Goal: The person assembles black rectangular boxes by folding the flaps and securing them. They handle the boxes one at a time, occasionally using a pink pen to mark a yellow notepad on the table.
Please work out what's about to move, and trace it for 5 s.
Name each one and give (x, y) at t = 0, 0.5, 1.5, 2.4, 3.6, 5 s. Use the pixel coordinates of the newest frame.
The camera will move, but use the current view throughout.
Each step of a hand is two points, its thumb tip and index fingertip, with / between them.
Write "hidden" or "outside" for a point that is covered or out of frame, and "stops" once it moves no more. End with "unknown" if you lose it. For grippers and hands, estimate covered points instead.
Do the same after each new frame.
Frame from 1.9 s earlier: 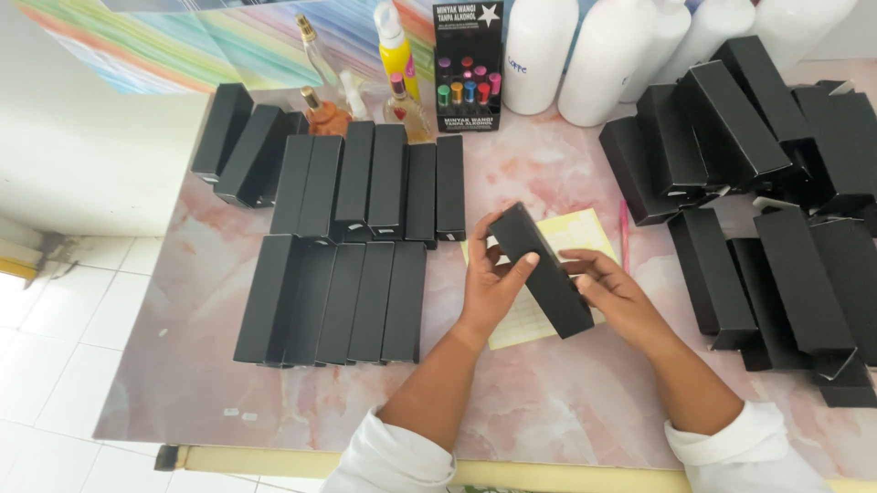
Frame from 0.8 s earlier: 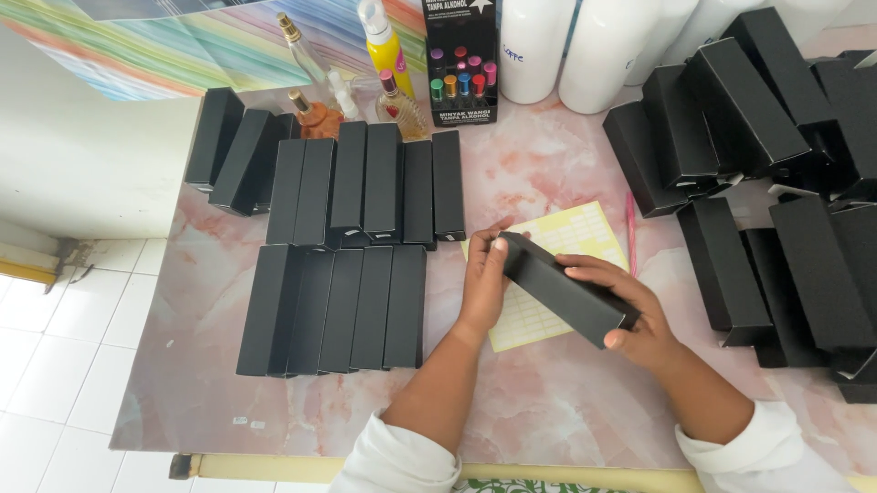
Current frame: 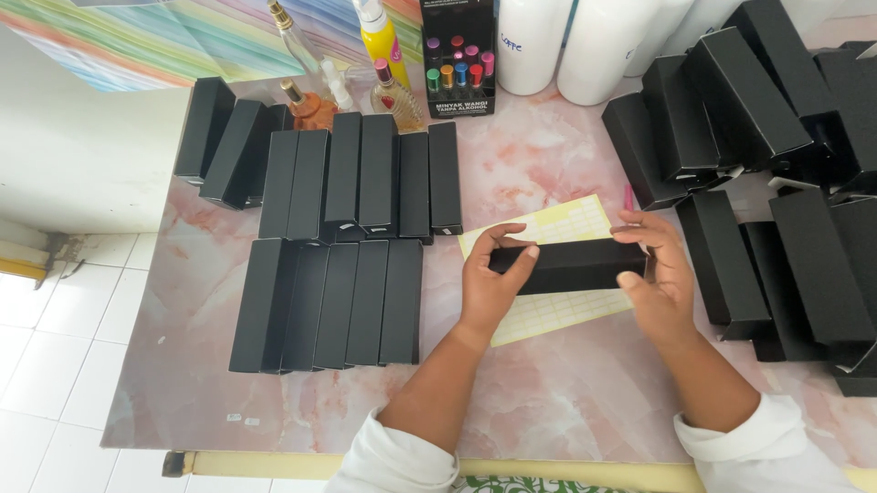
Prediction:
black rectangular box: (569, 266) (587, 282) (578, 278) (559, 264) (522, 256) (561, 273)
left hand: (533, 249)/(522, 227) (563, 278)/(557, 261) (521, 255)/(533, 242) (578, 289)/(567, 237) (474, 227)/(459, 211) (482, 241)/(502, 246)
right hand: (613, 267)/(620, 240) (620, 249)/(617, 256) (615, 258)/(620, 262) (627, 235)/(594, 247) (563, 329)/(553, 255) (631, 274)/(600, 241)

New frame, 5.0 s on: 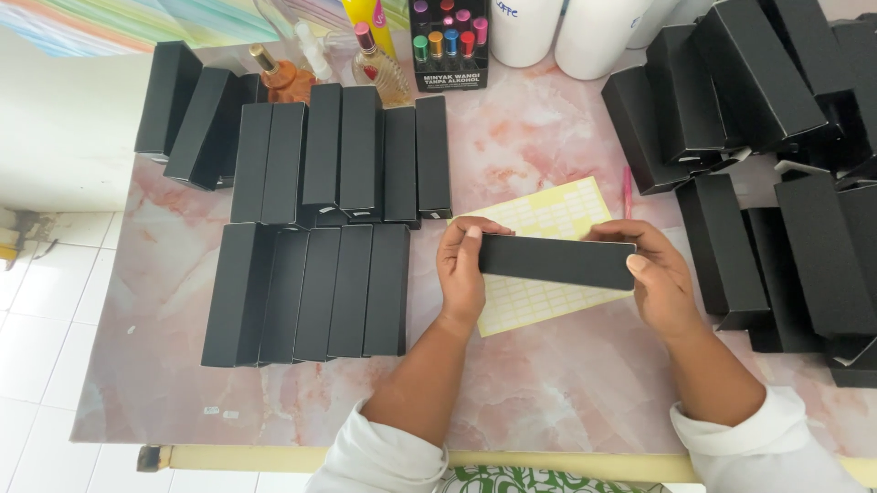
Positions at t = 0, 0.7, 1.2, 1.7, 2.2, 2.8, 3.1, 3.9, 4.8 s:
black rectangular box: (555, 260) (571, 259) (575, 271) (578, 269) (577, 271) (571, 272) (559, 254) (579, 276) (584, 259)
left hand: (472, 226)/(493, 231) (504, 239)/(523, 231) (501, 237)/(526, 232) (481, 255)/(510, 213) (545, 272)/(540, 231) (545, 261)/(532, 250) (496, 239)/(492, 215) (536, 248)/(543, 233) (562, 283)/(536, 231)
right hand: (629, 263)/(597, 226) (631, 242)/(621, 233) (619, 252)/(609, 253) (641, 246)/(626, 250) (638, 241)/(626, 248) (622, 245)/(618, 248) (641, 243)/(646, 210) (618, 266)/(621, 262) (624, 241)/(632, 237)

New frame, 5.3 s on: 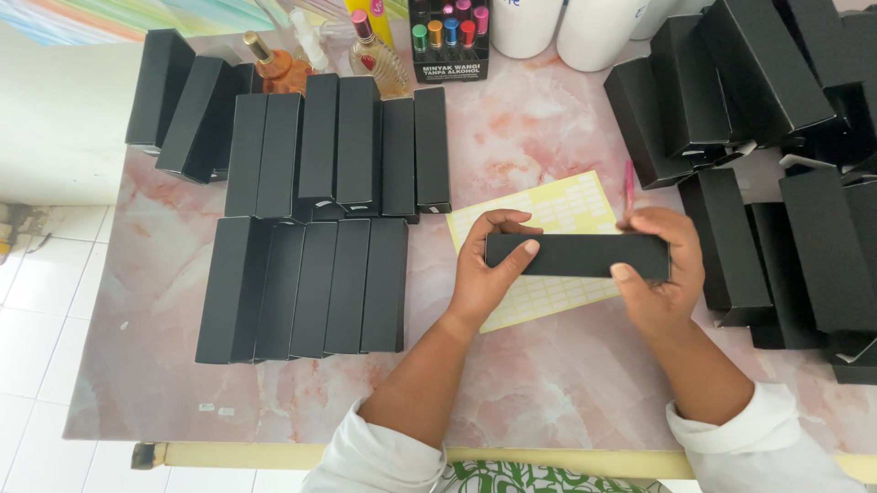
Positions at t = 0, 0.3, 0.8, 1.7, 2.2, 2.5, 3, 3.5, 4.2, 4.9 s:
black rectangular box: (578, 256) (585, 259) (579, 254) (574, 237) (525, 236) (517, 232) (493, 239) (504, 217) (524, 220) (527, 218)
pink pen: (629, 194) (629, 194) (629, 194) (629, 194) (629, 194) (629, 194) (628, 211) (593, 206) (643, 247) (638, 233)
left hand: (532, 241)/(522, 215) (551, 282)/(537, 222) (548, 249)/(526, 214) (525, 230)/(501, 191) (513, 221)/(465, 184) (522, 234)/(487, 183) (504, 223)/(500, 196) (534, 251)/(486, 197) (553, 258)/(515, 208) (556, 255)/(519, 206)
right hand: (614, 259)/(635, 223) (632, 229)/(635, 228) (613, 255)/(637, 221) (605, 246)/(631, 228) (566, 292)/(549, 279) (602, 242)/(603, 224) (618, 247)/(643, 267) (613, 242)/(609, 250) (577, 227)/(593, 238) (570, 225)/(588, 246)

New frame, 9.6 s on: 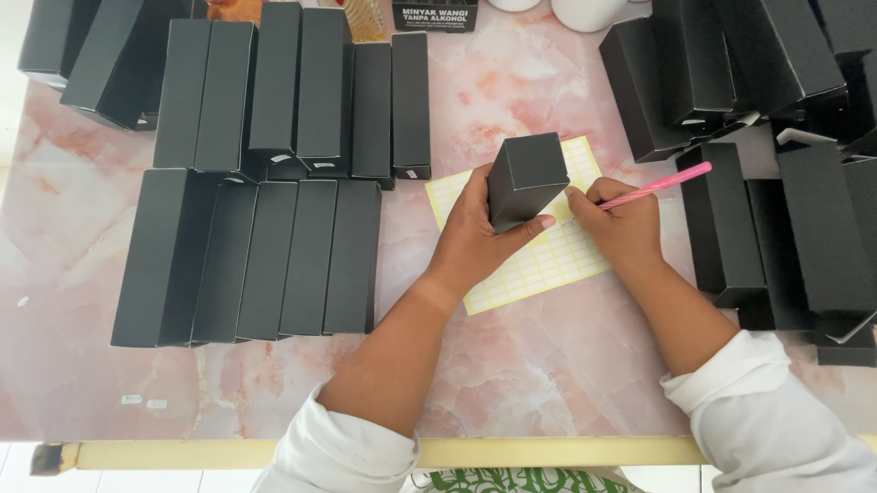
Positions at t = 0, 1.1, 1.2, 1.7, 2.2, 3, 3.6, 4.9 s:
black rectangular box: (526, 181) (462, 167) (464, 167) (472, 165) (475, 165) (478, 164) (605, 238) (533, 142)
pink pen: (650, 189) (613, 164) (613, 167) (600, 185) (571, 192) (605, 196) (617, 198) (617, 198)
left hand: (554, 226)/(518, 168) (528, 197)/(483, 165) (526, 199)/(481, 164) (538, 199)/(491, 163) (539, 200)/(494, 164) (538, 201)/(492, 160) (585, 276)/(584, 192) (537, 213)/(497, 139)
right hand: (572, 194)/(588, 215) (604, 205)/(622, 186) (605, 205)/(621, 183) (603, 219)/(613, 200) (589, 214)/(587, 196) (606, 244)/(613, 241) (601, 264)/(635, 207) (589, 205)/(600, 179)

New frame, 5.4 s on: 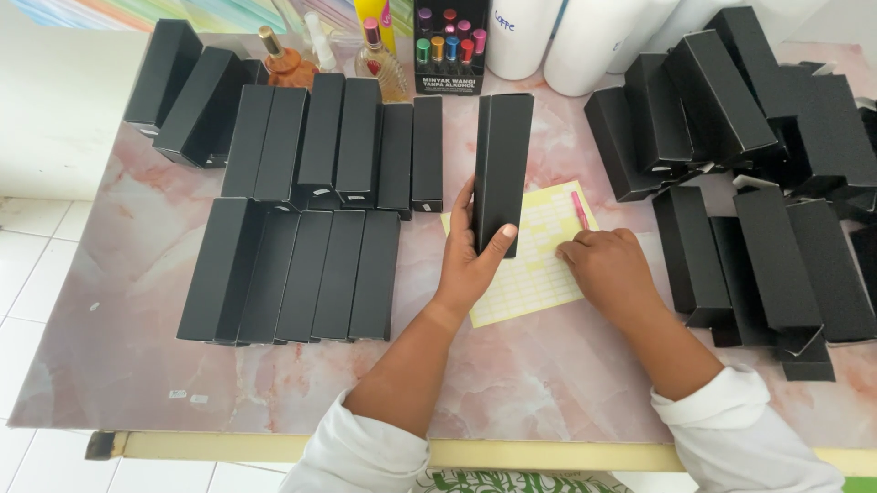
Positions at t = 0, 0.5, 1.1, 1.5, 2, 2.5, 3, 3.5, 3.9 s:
black rectangular box: (502, 175) (506, 177) (523, 197) (521, 197) (510, 185) (506, 196) (506, 198) (594, 267) (581, 270)
left hand: (511, 226)/(474, 177) (513, 229)/(476, 178) (531, 239)/(494, 197) (528, 236)/(492, 197) (497, 223)/(486, 190) (538, 244)/(474, 206) (538, 248)/(484, 201) (567, 310)/(571, 257) (566, 295)/(564, 242)
right hand: (567, 258)/(565, 252) (568, 257)/(566, 251) (574, 264)/(566, 253) (565, 265)/(565, 253) (581, 238)/(582, 238) (590, 248)/(595, 244) (579, 268)/(587, 262) (619, 222)/(636, 181) (615, 219)/(606, 192)

